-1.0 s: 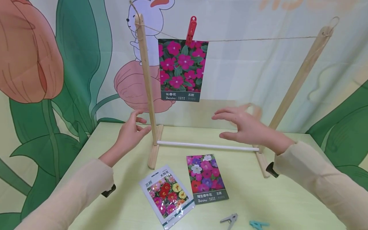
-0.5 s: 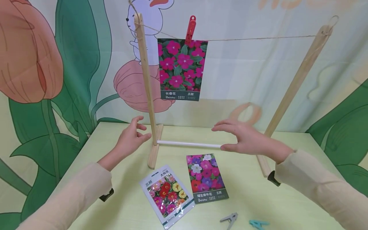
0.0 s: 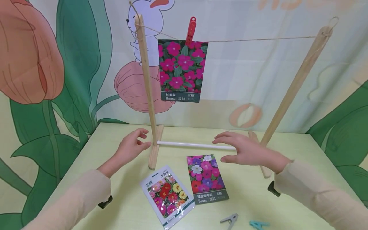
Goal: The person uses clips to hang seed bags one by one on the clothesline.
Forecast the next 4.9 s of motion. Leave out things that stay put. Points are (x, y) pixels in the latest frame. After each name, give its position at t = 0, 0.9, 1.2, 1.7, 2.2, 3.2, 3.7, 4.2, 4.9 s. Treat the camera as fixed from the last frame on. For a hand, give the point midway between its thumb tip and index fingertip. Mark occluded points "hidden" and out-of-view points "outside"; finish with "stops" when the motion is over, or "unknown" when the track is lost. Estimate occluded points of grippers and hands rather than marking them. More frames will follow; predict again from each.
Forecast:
left hand: (149, 135) (150, 148) (150, 151) (151, 157) (152, 163) (152, 171) stops
right hand: (209, 147) (208, 160) (207, 164) (206, 171) (206, 177) (206, 186) (207, 191) (209, 196) (214, 204)

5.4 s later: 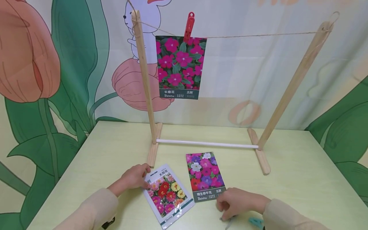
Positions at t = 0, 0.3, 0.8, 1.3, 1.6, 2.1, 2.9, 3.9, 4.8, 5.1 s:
right hand: (213, 204) (213, 202) (213, 198) (215, 199) (218, 201) (224, 203) (221, 204) (222, 206) (222, 202) (223, 201)

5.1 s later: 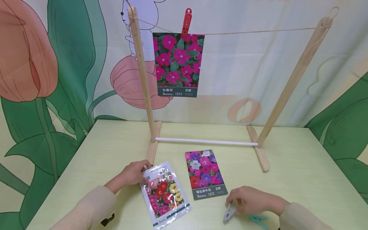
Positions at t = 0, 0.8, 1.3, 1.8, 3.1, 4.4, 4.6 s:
white seed packet: (165, 194) (164, 192) (165, 192) (165, 188) (167, 180) (177, 170) (177, 168)
grey clip: (229, 213) (226, 208) (226, 204) (224, 199) (222, 186) (224, 169) (225, 166)
left hand: (150, 169) (150, 165) (149, 163) (150, 158) (153, 148) (161, 139) (162, 138)
right hand: (222, 199) (220, 192) (219, 190) (217, 186) (216, 175) (217, 158) (217, 156)

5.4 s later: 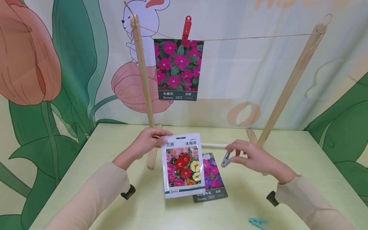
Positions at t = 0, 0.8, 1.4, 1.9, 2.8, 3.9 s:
white seed packet: (183, 165) (187, 160) (190, 155) (192, 151) (197, 146) (204, 137)
grey clip: (227, 159) (229, 146) (229, 138) (230, 130) (231, 117) (229, 104)
left hand: (167, 134) (173, 130) (175, 126) (177, 122) (182, 117) (187, 110)
right hand: (219, 151) (221, 140) (221, 132) (222, 125) (223, 113) (222, 101)

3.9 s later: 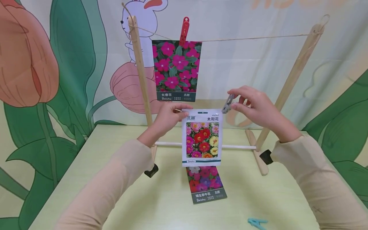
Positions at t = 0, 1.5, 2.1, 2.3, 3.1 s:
white seed packet: (202, 138) (207, 126) (208, 122) (209, 120) (212, 114)
grey clip: (228, 104) (227, 84) (229, 78) (230, 77) (231, 69)
left hand: (186, 111) (189, 100) (190, 96) (191, 95) (193, 88)
right hand: (220, 102) (219, 84) (221, 78) (222, 77) (223, 71)

